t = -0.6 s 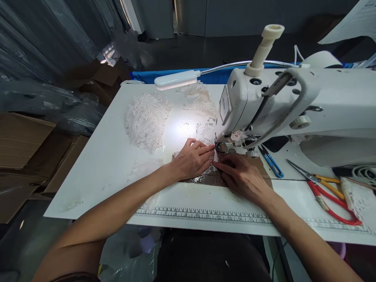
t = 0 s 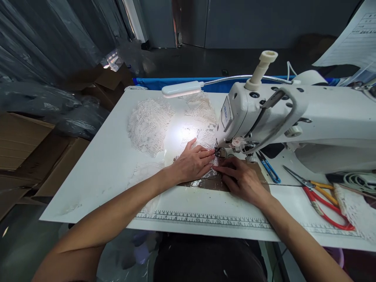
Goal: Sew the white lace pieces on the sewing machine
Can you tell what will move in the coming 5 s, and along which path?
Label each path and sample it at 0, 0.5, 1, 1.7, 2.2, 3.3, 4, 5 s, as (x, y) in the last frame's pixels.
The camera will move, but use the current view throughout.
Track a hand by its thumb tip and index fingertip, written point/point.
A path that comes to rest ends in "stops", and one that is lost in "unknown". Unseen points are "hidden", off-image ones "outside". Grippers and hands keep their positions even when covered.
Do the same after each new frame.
blue thread snips: (269, 168) (269, 168) (269, 168) (269, 168) (269, 168) (268, 166) (227, 161) (219, 154)
white lace piece: (206, 155) (206, 151) (206, 145) (204, 144) (204, 143) (202, 145) stops
left hand: (213, 165)/(217, 161) (214, 164)/(217, 159) (215, 157)/(213, 157) (216, 164)/(216, 162) (216, 158)/(214, 159) (210, 164)/(218, 168) (215, 159)/(214, 146) (215, 157)/(214, 144)
right hand: (225, 176)/(214, 170) (225, 175)/(214, 168) (225, 169)/(215, 160) (235, 164)/(229, 158) (235, 166)/(230, 164) (268, 173)/(267, 167) (227, 165)/(229, 168) (219, 156)/(222, 157)

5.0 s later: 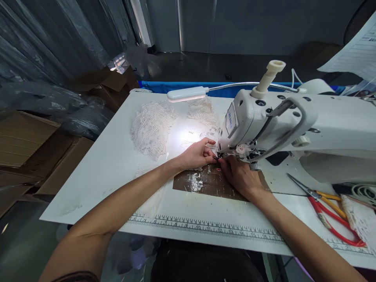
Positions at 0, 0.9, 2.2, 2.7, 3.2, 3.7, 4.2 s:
blue thread snips: (222, 159) (260, 165) (275, 175) stops
left hand: (217, 162)/(217, 148) (216, 166)/(218, 165) (218, 165)/(214, 167) (216, 170)/(215, 170) (216, 170)/(216, 170) (215, 172)/(217, 169) (215, 171)/(216, 165)
right hand: (221, 161)/(225, 162) (234, 167)/(229, 164) (229, 172)/(220, 162) (247, 164)/(240, 163) (232, 172)/(221, 163) (228, 175)/(218, 166) (228, 173)/(220, 164)

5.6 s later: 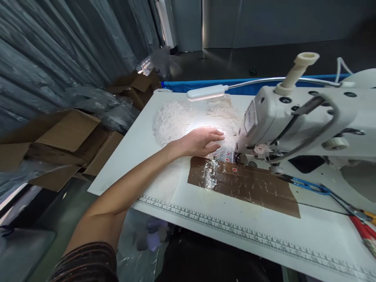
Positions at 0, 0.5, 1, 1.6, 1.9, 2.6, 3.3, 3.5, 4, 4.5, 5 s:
white lace piece: (169, 176) (164, 178) (194, 176) (217, 177) (220, 174) (218, 178) (211, 180) (209, 177) (214, 170) (219, 161) (217, 161)
left hand: (219, 149)/(223, 146) (171, 167)/(169, 163) (194, 180)/(195, 179) (209, 162)/(210, 154) (228, 203)/(233, 195) (232, 173)/(238, 175) (223, 165)/(224, 168) (229, 161)/(225, 162) (232, 150)/(229, 150) (221, 183)/(222, 182) (228, 170)/(226, 171)

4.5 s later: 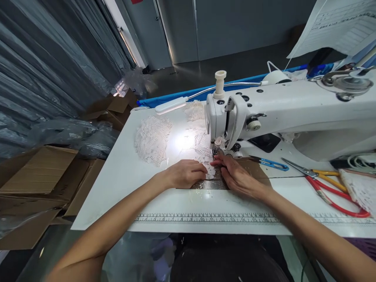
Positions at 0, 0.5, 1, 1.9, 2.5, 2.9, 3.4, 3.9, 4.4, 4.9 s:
left hand: (205, 179)/(206, 179) (207, 166)/(207, 168) (209, 174)/(212, 175) (209, 174)/(212, 174) (211, 176)/(214, 174) (211, 178)/(214, 176) (214, 182)/(212, 175) (212, 177)/(209, 167) (212, 175)/(212, 164) (211, 170)/(211, 161)
right hand: (223, 171)/(213, 159) (224, 183)/(213, 175) (228, 182)/(215, 177) (226, 185)/(214, 179) (227, 186)/(214, 180) (228, 184)/(215, 179) (227, 181)/(214, 176) (227, 180)/(214, 176) (227, 180)/(214, 175) (225, 180)/(213, 173)

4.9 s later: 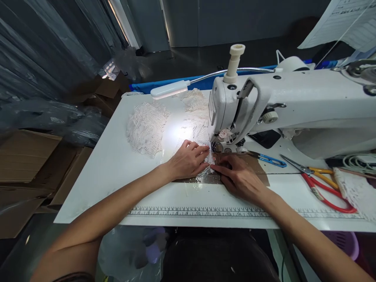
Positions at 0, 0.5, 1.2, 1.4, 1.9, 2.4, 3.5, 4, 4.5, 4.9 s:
white lace piece: (201, 150) (201, 150) (201, 149) (201, 149) (201, 149) (201, 147) (201, 142) (200, 146) (197, 138) (198, 139)
left hand: (209, 165)/(209, 155) (209, 163)/(211, 152) (208, 162)/(212, 153) (208, 162)/(212, 153) (208, 162)/(212, 152) (208, 162)/(212, 153) (208, 155)/(210, 150) (205, 153)/(206, 150) (207, 152)/(209, 154) (208, 158)/(211, 159)
right hand: (223, 175)/(211, 168) (222, 173)/(211, 165) (221, 173)/(211, 165) (221, 173)/(211, 166) (222, 174)/(210, 165) (222, 174)/(211, 166) (221, 166)/(212, 156) (229, 162)/(224, 154) (225, 165)/(216, 157) (221, 169)/(210, 160)

